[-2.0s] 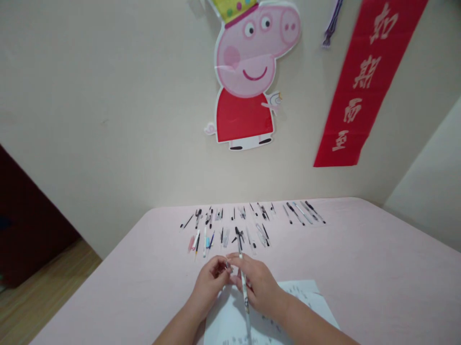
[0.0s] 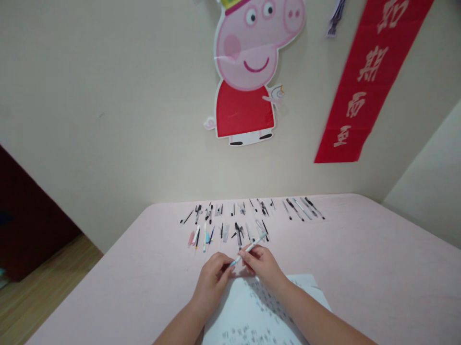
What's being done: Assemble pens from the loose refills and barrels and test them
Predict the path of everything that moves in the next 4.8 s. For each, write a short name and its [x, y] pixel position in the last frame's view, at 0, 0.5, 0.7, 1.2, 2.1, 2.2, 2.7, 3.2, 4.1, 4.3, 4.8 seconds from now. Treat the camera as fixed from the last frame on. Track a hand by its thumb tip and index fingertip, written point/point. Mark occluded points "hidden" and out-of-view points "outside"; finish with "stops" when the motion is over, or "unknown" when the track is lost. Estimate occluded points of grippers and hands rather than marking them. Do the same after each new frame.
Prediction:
white patterned pen: [247, 251] [248, 251] [249, 251] [246, 250] [243, 256] [244, 257] [261, 240] [321, 229] [334, 230] [341, 239] [341, 239]
left hand: [231, 267]/[235, 269] [231, 267]/[235, 270] [231, 268]/[235, 270] [233, 265]/[234, 267] [228, 260]/[230, 261] [229, 261]/[231, 261] [231, 262]/[230, 254] [234, 266]/[235, 263] [235, 267]/[236, 265] [235, 268]/[237, 267] [236, 268]/[238, 270]
right hand: [240, 252]/[243, 259] [239, 253]/[243, 261] [239, 252]/[244, 261] [257, 234]/[256, 240] [258, 257]/[253, 254] [255, 258]/[252, 257] [270, 245]/[269, 248] [330, 237]/[328, 239] [327, 227]/[326, 228] [292, 229]/[293, 235] [278, 236]/[280, 244]

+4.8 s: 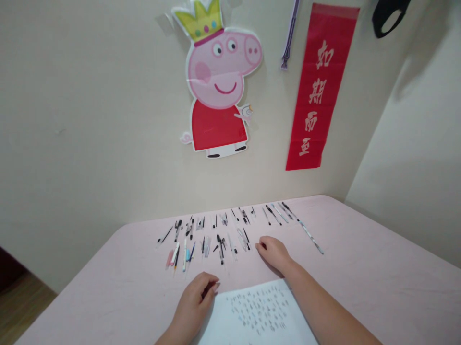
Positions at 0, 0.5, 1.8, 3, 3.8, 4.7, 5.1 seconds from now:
clear pen barrel: hidden hidden hidden [223, 281] [221, 293] [215, 295] [207, 284]
black ink refill: [254, 212] [254, 212] [254, 212] [254, 212] [254, 212] [261, 222] [260, 223]
left hand: [217, 284]/[220, 286] [218, 286]/[221, 288] [217, 286]/[220, 288] [211, 291]/[226, 276] [215, 292]/[225, 291] [213, 294]/[224, 288] [208, 283]/[214, 276]
right hand: [259, 244]/[261, 251] [258, 230]/[252, 223] [260, 237]/[257, 230] [228, 281]/[228, 283] [259, 226]/[258, 222] [272, 230]/[269, 233] [275, 231]/[272, 229]

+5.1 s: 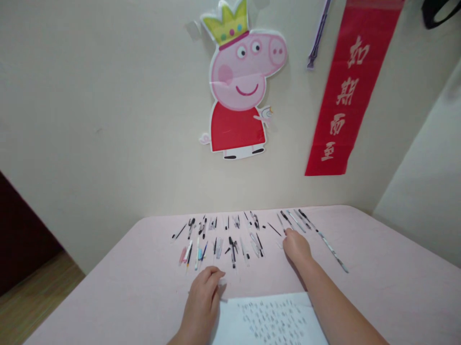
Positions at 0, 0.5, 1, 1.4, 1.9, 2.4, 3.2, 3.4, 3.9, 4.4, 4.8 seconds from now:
clear pen barrel: [218, 286] [213, 284] [214, 285] [213, 279] [212, 280] [205, 284] [210, 287] stops
black ink refill: [274, 229] [274, 230] [260, 246] [239, 267] [238, 280] [232, 280] [224, 284] hidden hidden hidden hidden
black pen end plug: [264, 226] [264, 226] [264, 226] [264, 226] [264, 226] [264, 226] [264, 226] [264, 226] [264, 226] [262, 229] [265, 235]
left hand: [220, 286]/[226, 279] [209, 281]/[219, 272] [211, 279]/[220, 272] [211, 280]/[220, 273] [213, 282]/[222, 273] [213, 286]/[225, 272] [221, 288]/[231, 276] stops

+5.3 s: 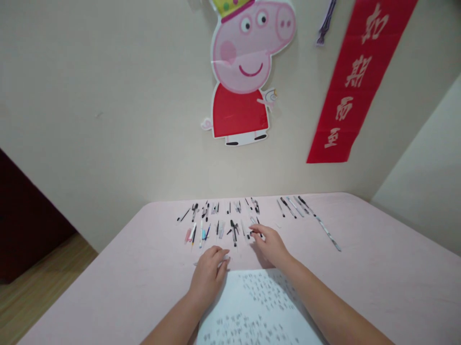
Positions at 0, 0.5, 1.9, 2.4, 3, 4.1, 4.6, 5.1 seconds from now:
black pen end plug: [251, 233] [232, 256] [234, 260] [234, 261] [234, 262] hidden hidden hidden
right hand: [255, 234]/[249, 231] [230, 258]/[229, 257] [235, 261]/[233, 265] [235, 261]/[234, 266] [234, 264]/[233, 265] [236, 259]/[236, 264] stops

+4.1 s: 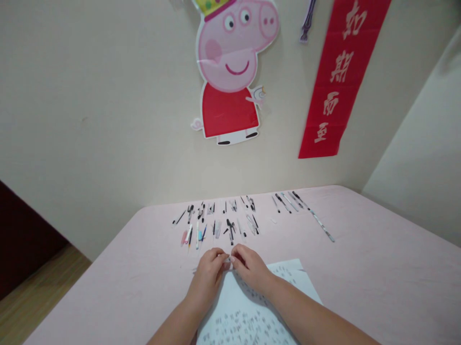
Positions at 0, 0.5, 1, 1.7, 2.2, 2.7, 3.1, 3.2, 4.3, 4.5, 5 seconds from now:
clear pen barrel: [212, 265] [213, 264] [213, 264] [216, 259] [217, 259] [230, 264] [255, 253] [260, 245] [258, 274] stops
black pen end plug: hidden hidden hidden [233, 253] [234, 254] [231, 275] [266, 260] [274, 243] [269, 262] [270, 265] [270, 268]
left hand: [224, 264]/[232, 259] [222, 263]/[230, 260] [223, 263]/[230, 260] [225, 261]/[228, 257] [223, 260]/[228, 258] [225, 268]/[234, 262] [223, 270]/[233, 263] [221, 274]/[232, 273] [225, 285]/[240, 290] [224, 285]/[240, 290] [227, 290]/[243, 297]
right hand: [233, 258]/[233, 263] [232, 258]/[234, 264] [232, 258]/[232, 265] [236, 251]/[238, 262] [236, 251]/[240, 263] [234, 263]/[223, 251] [240, 247]/[238, 250] [243, 242]/[242, 248] [252, 288]/[249, 290] stops

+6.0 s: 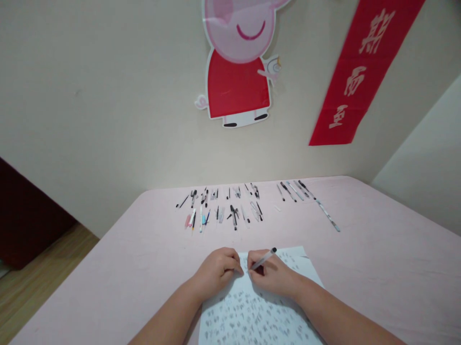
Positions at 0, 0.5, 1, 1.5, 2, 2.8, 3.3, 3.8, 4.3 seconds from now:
clear pen barrel: [263, 260] [263, 260] [263, 260] [265, 254] [270, 248] [281, 222] [274, 224] [276, 219] [270, 223]
black pen end plug: [274, 250] [273, 251] [273, 249] [276, 243] [285, 243] [281, 231] [272, 231] [272, 229] [268, 238]
clear plastic pen cap: [279, 209] [279, 209] [279, 209] [279, 209] [279, 209] [277, 208] [277, 208] [274, 207] [262, 210]
left hand: [229, 272]/[245, 278] [228, 272]/[245, 278] [229, 272]/[245, 278] [228, 272]/[246, 278] [229, 271]/[245, 276] [228, 271]/[244, 276] [228, 270]/[244, 275] [242, 249]/[251, 249] [239, 243]/[247, 240]
right hand: [256, 272]/[252, 276] [258, 273]/[253, 276] [258, 274]/[252, 277] [256, 270]/[253, 270] [255, 255]/[251, 256] [276, 214]/[272, 209] [275, 219]/[268, 208] [275, 218]/[270, 205] [263, 216]/[260, 209]

